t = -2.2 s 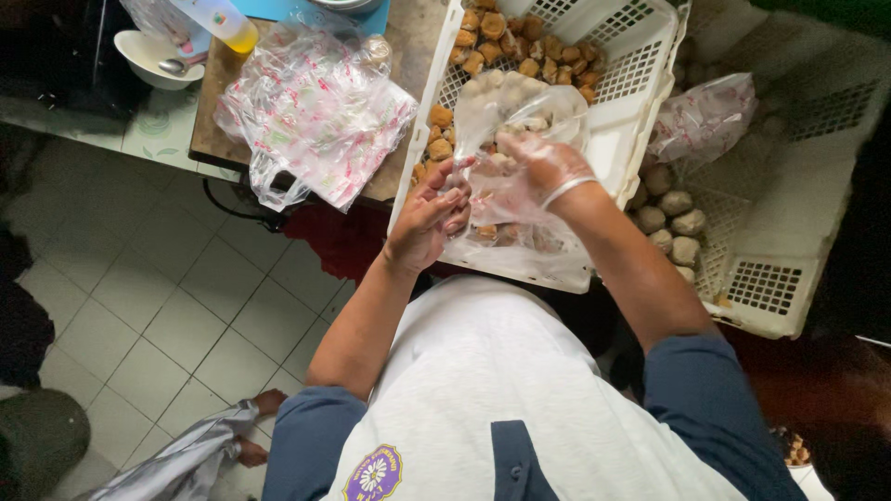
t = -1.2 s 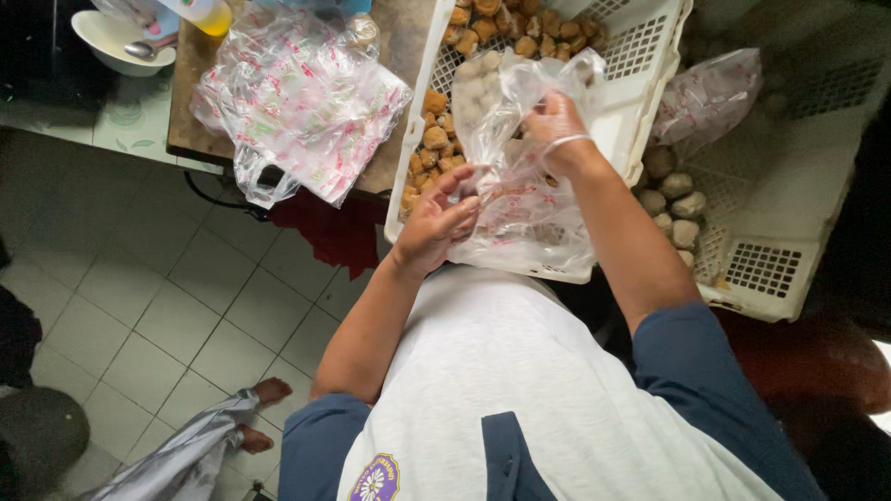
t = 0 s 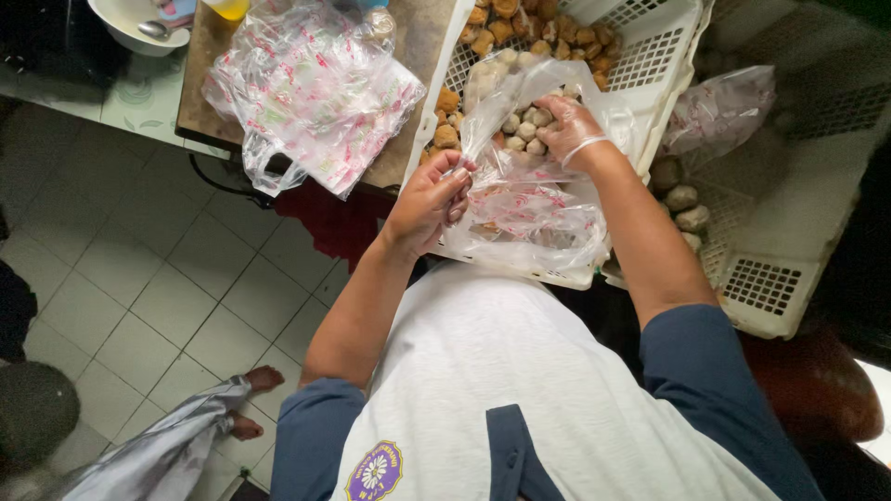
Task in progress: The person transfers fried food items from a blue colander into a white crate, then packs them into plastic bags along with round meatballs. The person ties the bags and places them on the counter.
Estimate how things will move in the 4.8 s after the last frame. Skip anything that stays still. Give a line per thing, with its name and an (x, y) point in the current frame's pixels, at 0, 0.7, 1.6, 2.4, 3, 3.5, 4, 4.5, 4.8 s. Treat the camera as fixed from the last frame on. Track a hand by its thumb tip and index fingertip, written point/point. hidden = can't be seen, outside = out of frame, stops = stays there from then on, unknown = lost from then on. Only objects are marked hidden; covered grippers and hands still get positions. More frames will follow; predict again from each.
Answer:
plastic carrier bag with pink print: (529, 218) (530, 211) (516, 217) (513, 217) (526, 210) (505, 217) (518, 214) (521, 209) (518, 203)
left hand: (466, 173)/(471, 170) (473, 176)/(481, 158) (476, 207)/(486, 167) (469, 194)/(481, 162) (469, 186)/(481, 156) (450, 189)/(477, 156) (452, 183)/(478, 153) (455, 176)/(483, 147) (454, 176)/(483, 147)
right hand: (538, 134)/(535, 106) (543, 112)/(550, 94) (548, 200)/(538, 196) (516, 147)/(528, 133) (539, 130)/(538, 116) (526, 180)/(521, 179) (537, 128)/(533, 99) (533, 116)/(536, 88) (538, 115)/(539, 91)

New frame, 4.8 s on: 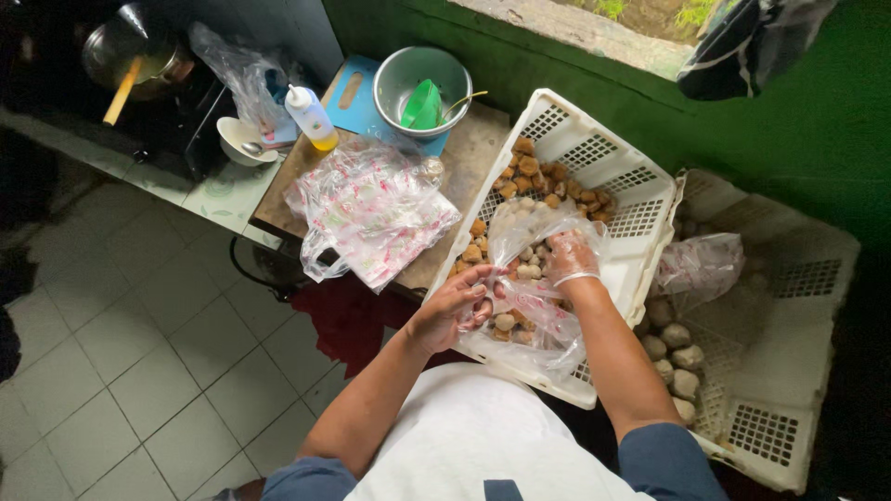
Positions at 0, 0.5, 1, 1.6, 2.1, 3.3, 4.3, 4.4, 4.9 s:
plastic carrier bag with pink print: (532, 321) (530, 319) (532, 319) (542, 331) (535, 337) (542, 337) (538, 333) (536, 332) (550, 352)
clear plastic bag of small meatballs: (543, 242) (544, 240) (543, 240) (544, 248) (552, 257) stops
left hand: (481, 291)/(506, 272) (476, 291)/(499, 270) (473, 288)/(494, 270) (494, 293)/(512, 276) (468, 292)/(503, 275) (483, 282)/(515, 276) (477, 276)/(519, 269) (477, 273)/(520, 264) (467, 277)/(514, 277)
right hand: (548, 257)/(550, 238) (544, 258)/(547, 240) (537, 252)/(545, 241) (552, 255)/(555, 243) (520, 356)/(512, 351) (584, 393)/(581, 366) (553, 373)/(543, 352) (543, 368)/(529, 345) (601, 391)/(588, 373)

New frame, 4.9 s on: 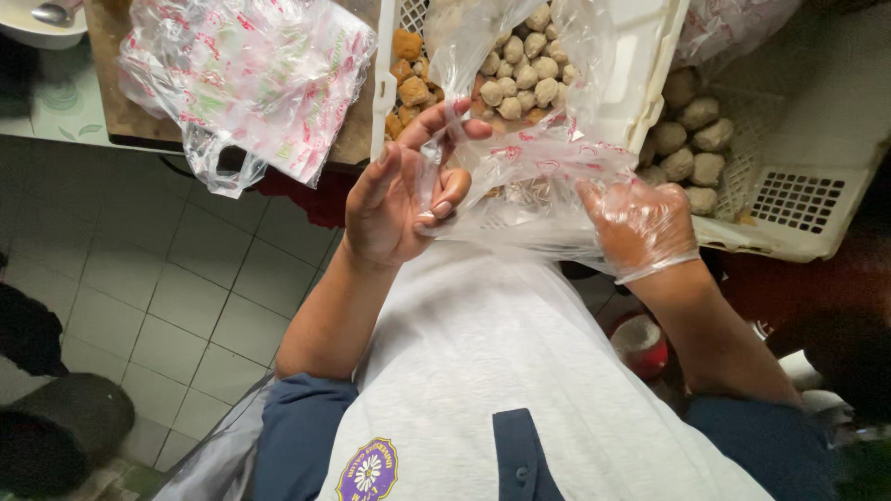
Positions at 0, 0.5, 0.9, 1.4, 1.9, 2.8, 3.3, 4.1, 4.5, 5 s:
plastic carrier bag with pink print: (535, 189) (541, 189) (536, 190) (521, 179) (512, 171) (521, 180) (509, 174) (517, 174) (514, 169) (512, 176)
clear plastic bag of small meatballs: (518, 61) (526, 57) (517, 67) (515, 61) (515, 30) (520, 47) (511, 28) (504, 31) (507, 25) (501, 32)
left hand: (385, 142)/(461, 107) (384, 141)/(463, 98) (392, 141)/(468, 97) (400, 144)/(459, 107) (446, 156)/(458, 108) (451, 164)/(453, 120) (449, 141)/(442, 77) (437, 130)/(452, 89) (424, 134)/(444, 91) (409, 135)/(440, 93)
right hand: (605, 205)/(587, 187) (616, 216)/(592, 186) (612, 207)/(586, 179) (582, 190)/(576, 157) (500, 109)/(495, 96) (533, 193)/(515, 152) (481, 48)/(476, 34) (524, 59)/(518, 54) (514, 27)/(507, 12) (505, 91)/(500, 90)

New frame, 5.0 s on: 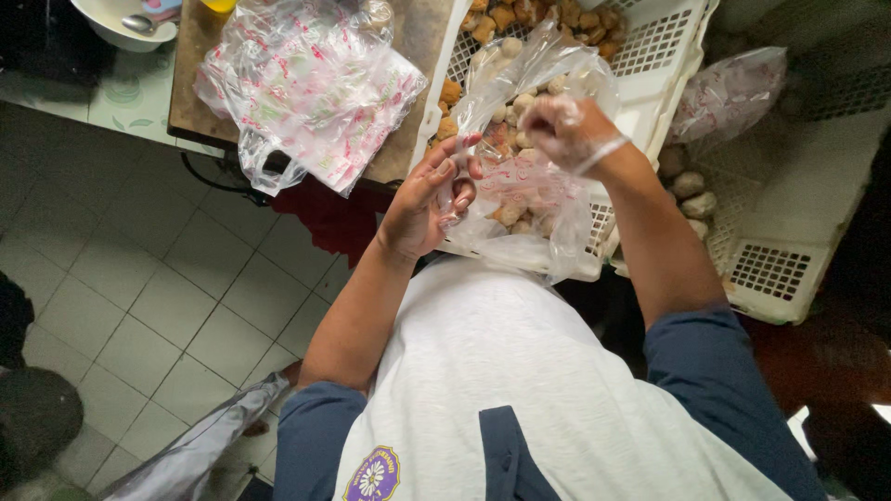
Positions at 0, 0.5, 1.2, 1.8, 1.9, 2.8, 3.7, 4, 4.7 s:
left hand: (447, 164)/(476, 136) (447, 164)/(476, 134) (438, 164)/(475, 135) (438, 166)/(476, 137) (437, 166)/(475, 136) (436, 169)/(474, 139) (439, 172)/(480, 141) (442, 171)/(480, 138) (429, 166)/(476, 135)
right hand: (525, 147)/(521, 145) (524, 197)/(521, 190) (490, 140)/(497, 129) (517, 126)/(516, 124) (501, 132)/(502, 121) (518, 127)/(513, 121) (526, 122)/(526, 120) (537, 122)/(536, 108) (524, 133)/(518, 117)

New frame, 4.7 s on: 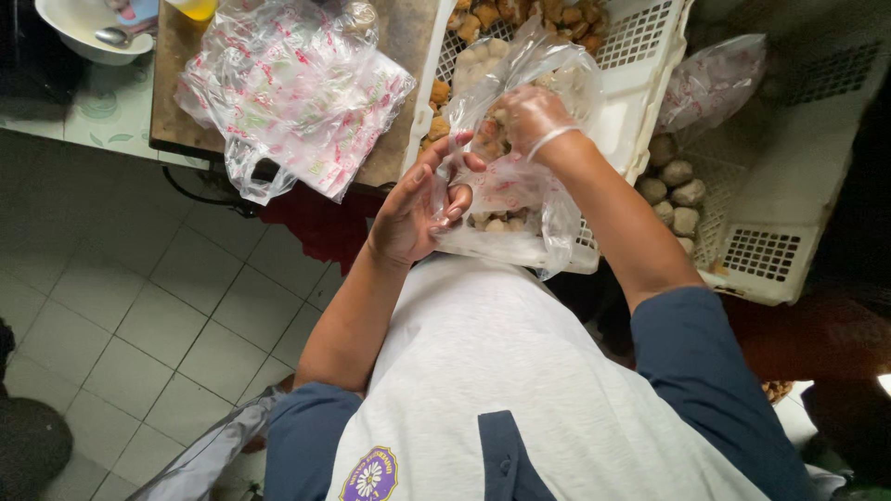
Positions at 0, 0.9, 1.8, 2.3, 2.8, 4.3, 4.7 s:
left hand: (422, 166)/(466, 134) (438, 175)/(476, 146) (431, 174)/(471, 138) (429, 174)/(469, 139) (434, 174)/(471, 140) (423, 177)/(463, 137) (424, 177)/(464, 140)
right hand: (511, 130)/(504, 115) (560, 211)/(561, 207) (518, 210)/(510, 205) (522, 112)/(512, 99) (540, 108)/(538, 102) (506, 222)/(491, 209) (506, 153)/(506, 133)

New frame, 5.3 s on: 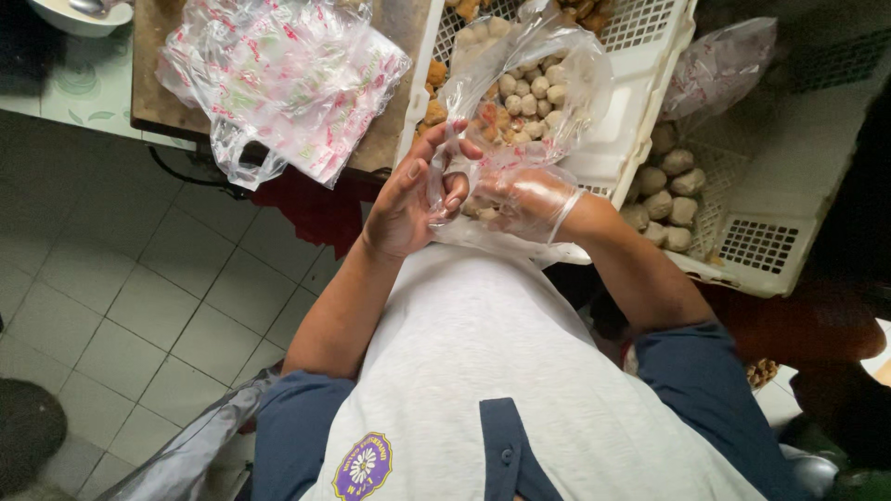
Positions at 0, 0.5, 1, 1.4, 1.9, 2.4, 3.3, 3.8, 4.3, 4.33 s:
clear plastic bag of small meatballs: (530, 92) (524, 82) (523, 91) (529, 81) (525, 82) (523, 84) (512, 81) stops
right hand: (492, 215)/(487, 199) (549, 107)/(547, 75) (526, 137)/(528, 130) (517, 147)/(514, 145) (522, 72)/(524, 63) (495, 212)/(489, 194) (506, 88)/(509, 75) (509, 139)/(505, 137) (511, 85)/(509, 78) (515, 92)/(513, 85)

